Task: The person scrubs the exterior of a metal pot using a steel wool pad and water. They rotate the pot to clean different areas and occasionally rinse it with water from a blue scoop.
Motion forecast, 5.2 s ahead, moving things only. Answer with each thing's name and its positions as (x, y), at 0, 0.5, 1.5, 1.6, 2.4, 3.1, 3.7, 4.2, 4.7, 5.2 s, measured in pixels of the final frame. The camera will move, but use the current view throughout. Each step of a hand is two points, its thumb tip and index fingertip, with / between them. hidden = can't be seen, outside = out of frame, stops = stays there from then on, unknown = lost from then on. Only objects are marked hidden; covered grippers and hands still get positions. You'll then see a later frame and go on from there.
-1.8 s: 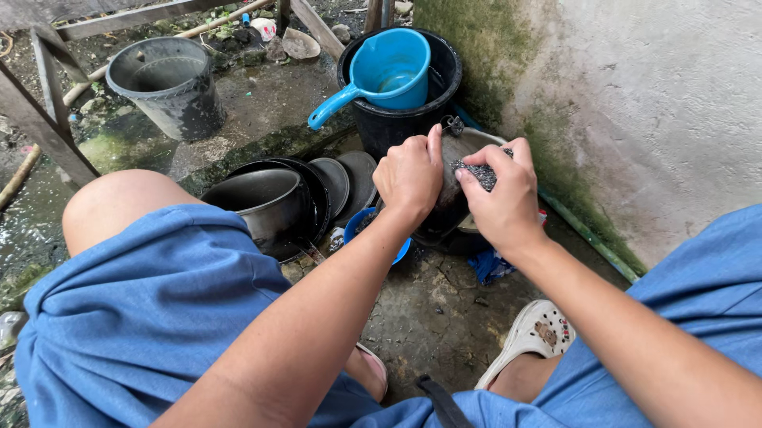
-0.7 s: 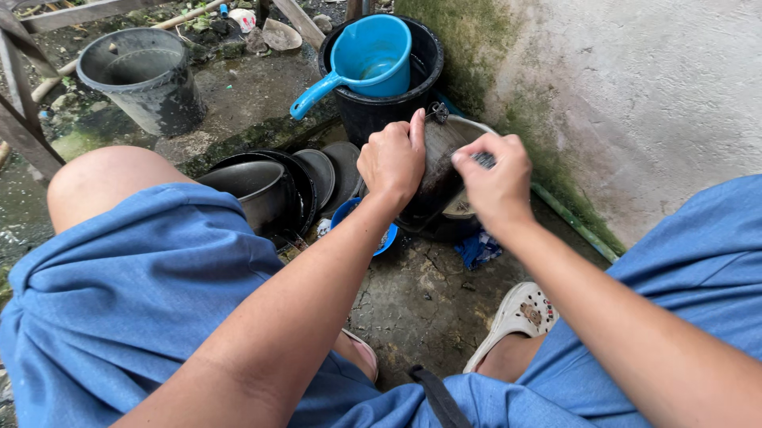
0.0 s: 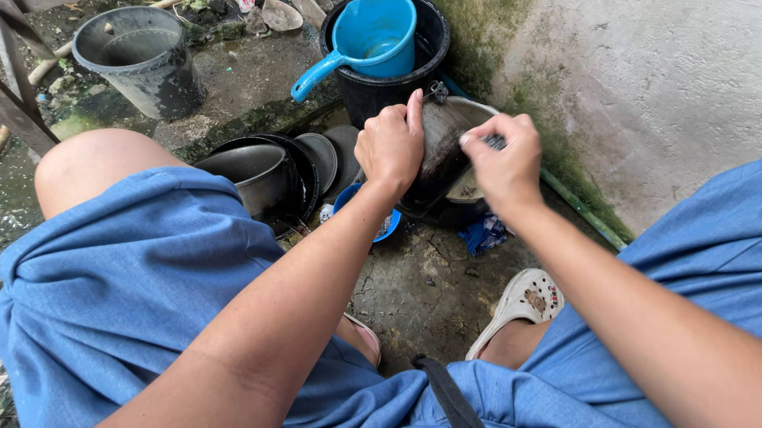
steel wool pad: (491, 143) (476, 139) (468, 145) (473, 136) (482, 131) (473, 140) (485, 138) (494, 132) (474, 143) (499, 145)
left hand: (419, 90)/(413, 122) (417, 88)/(412, 122) (416, 90)/(410, 127) (416, 91)/(410, 127) (415, 91)/(409, 130) (417, 93)/(410, 130) (423, 95)/(414, 132) (428, 95)/(417, 130) (434, 87)/(421, 121) (439, 123)/(434, 134)
right hand: (467, 142)/(475, 142) (459, 129)/(468, 129) (454, 133)/(463, 132) (454, 129)/(465, 128) (457, 134)/(465, 133) (457, 137)/(467, 135) (468, 126)/(475, 126) (462, 135)/(470, 135) (456, 139)/(467, 138) (486, 130)/(491, 133)

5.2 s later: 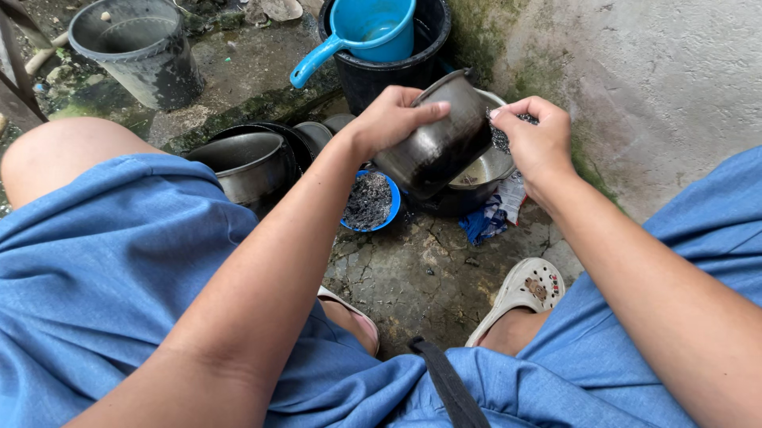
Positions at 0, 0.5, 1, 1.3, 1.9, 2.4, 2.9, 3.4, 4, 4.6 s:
soot-blackened metal pot: (433, 134) (427, 152) (431, 141) (434, 139) stops
steel wool pad: (505, 132) (484, 138) (501, 122) (493, 128) (506, 116) (485, 123) (492, 117) (506, 116) (488, 123) (502, 119)
left hand: (443, 108)/(439, 120) (446, 83)/(427, 113) (451, 69)/(429, 90) (455, 64)/(432, 77) stops
right hand: (492, 116)/(497, 120) (467, 130)/(477, 128) (473, 123)/(480, 123) (472, 120)/(481, 123) (475, 115)/(484, 117) (470, 116)/(482, 117) (467, 117)/(478, 119) (473, 114)/(483, 115) (471, 117)/(480, 117) (477, 116)/(486, 116)

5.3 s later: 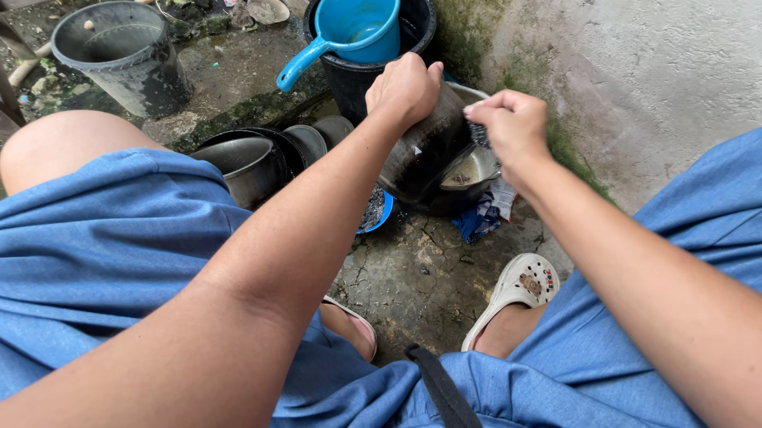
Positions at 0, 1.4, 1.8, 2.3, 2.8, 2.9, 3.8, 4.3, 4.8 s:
soot-blackened metal pot: (425, 141) (422, 143) (423, 144) (419, 145) (418, 151) (424, 150) (417, 151) (407, 148) (413, 139)
steel wool pad: (482, 128) (482, 117) (480, 114) (469, 120) (474, 118) (478, 135) (469, 106) (498, 102) (476, 95)
left hand: (439, 65)/(418, 84) (441, 65)/(420, 84) (441, 66)/(420, 88) (441, 67)/(419, 89) (431, 75)/(413, 104) (430, 79)/(413, 107) (412, 79)/(401, 108) (412, 76)/(402, 108) (411, 113)/(413, 106)
right hand: (463, 118)/(469, 118) (458, 119)/(470, 120) (455, 118)/(467, 119) (449, 121)/(462, 121) (451, 121)/(460, 123) (457, 116)/(464, 119) (447, 105)/(457, 112) (501, 84)/(490, 88) (458, 114)/(471, 94)

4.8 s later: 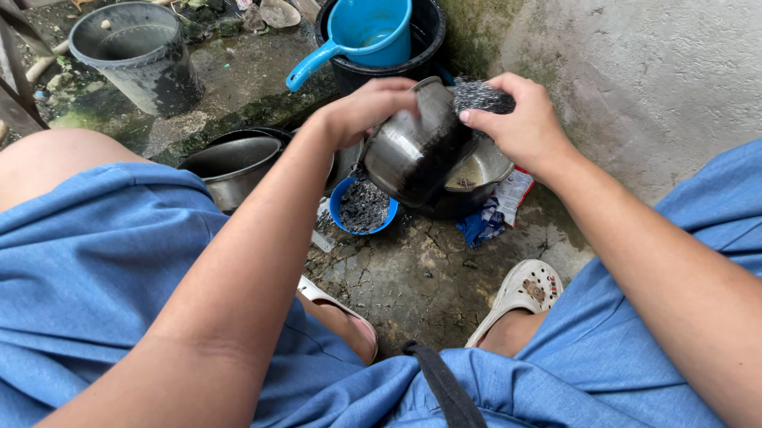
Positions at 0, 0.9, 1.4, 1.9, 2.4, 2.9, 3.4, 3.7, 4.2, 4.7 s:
steel wool pad: (482, 100) (521, 123) (517, 139) (495, 144) (495, 142) (472, 134) (467, 116) (487, 140) (491, 142) (485, 142)
left hand: (417, 116)/(419, 110) (427, 90)/(423, 118) (430, 91)/(427, 121) (433, 91)/(428, 117) (431, 93)/(419, 121) (425, 87)/(419, 111) stops
right hand: (464, 118)/(477, 99) (544, 96)/(532, 101) (515, 114)/(512, 117) (486, 117)/(485, 121) (474, 123)/(478, 122) (465, 114)/(471, 111) (455, 110)/(462, 108) (475, 114)/(479, 116) (478, 119)/(480, 120) (471, 122)/(475, 122)

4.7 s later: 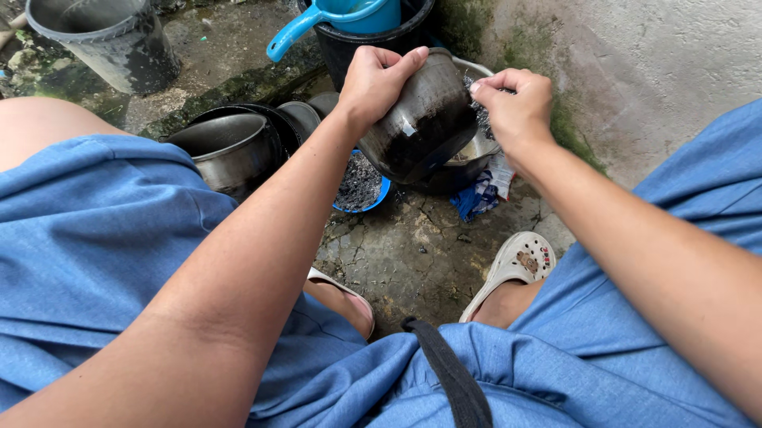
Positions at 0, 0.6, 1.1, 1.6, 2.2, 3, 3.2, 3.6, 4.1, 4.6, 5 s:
steel wool pad: (483, 111) (477, 110) (493, 122) (489, 118) (486, 113) (489, 109) (498, 115) (502, 114) (483, 109) stops
right hand: (470, 90)/(473, 90) (470, 94)/(477, 96) (475, 99)/(482, 100) (479, 96)/(484, 95) (474, 94)/(479, 85) (482, 91)/(484, 89) (484, 92)/(485, 90) (485, 90)/(485, 88) (483, 92)/(485, 91) (480, 87)/(482, 85) (476, 86)/(478, 83)

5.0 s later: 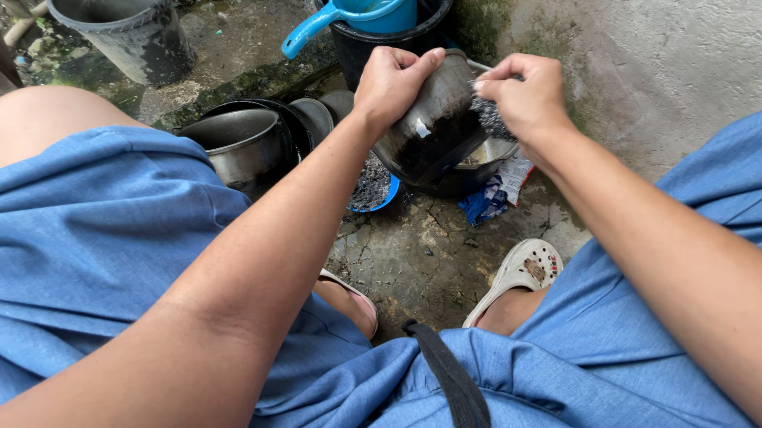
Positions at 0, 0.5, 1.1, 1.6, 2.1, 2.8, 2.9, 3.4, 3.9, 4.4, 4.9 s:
steel wool pad: (491, 112) (496, 117) (479, 105) (479, 108) (494, 119) (477, 115) (485, 114) (491, 117) (487, 116) (470, 117) (480, 117)

